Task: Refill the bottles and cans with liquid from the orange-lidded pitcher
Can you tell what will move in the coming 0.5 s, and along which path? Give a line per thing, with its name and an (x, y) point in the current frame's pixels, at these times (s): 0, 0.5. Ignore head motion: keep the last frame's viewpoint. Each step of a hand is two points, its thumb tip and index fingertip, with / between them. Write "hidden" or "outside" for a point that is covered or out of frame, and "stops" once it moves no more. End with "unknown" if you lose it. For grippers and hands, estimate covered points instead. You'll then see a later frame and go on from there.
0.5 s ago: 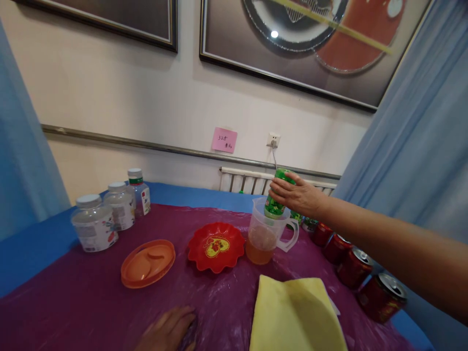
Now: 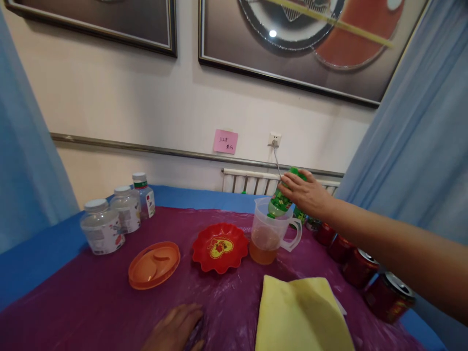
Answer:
green tea bottle: (284, 193) (306, 182)
right hand: (293, 193)/(280, 188) (297, 201)/(301, 195)

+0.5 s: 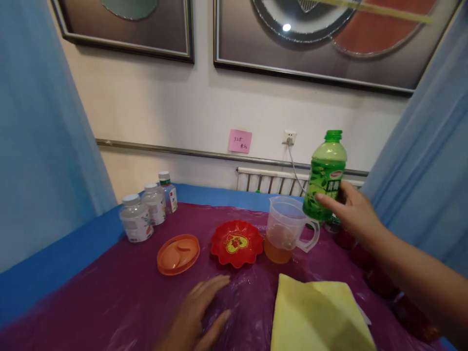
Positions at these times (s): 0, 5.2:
green tea bottle: (325, 177) (111, 233)
left hand: (223, 312)/(227, 281) (201, 321)/(206, 298)
right hand: (314, 197)/(318, 192) (315, 193)/(314, 176)

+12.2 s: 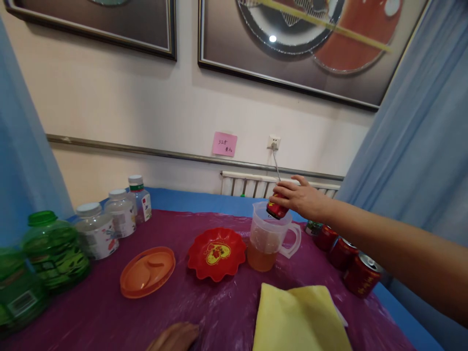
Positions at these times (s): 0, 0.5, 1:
red drink can: (280, 203) (285, 202) (270, 217)
right hand: (285, 201)/(271, 200) (291, 209)/(281, 193) (265, 231)/(274, 205)

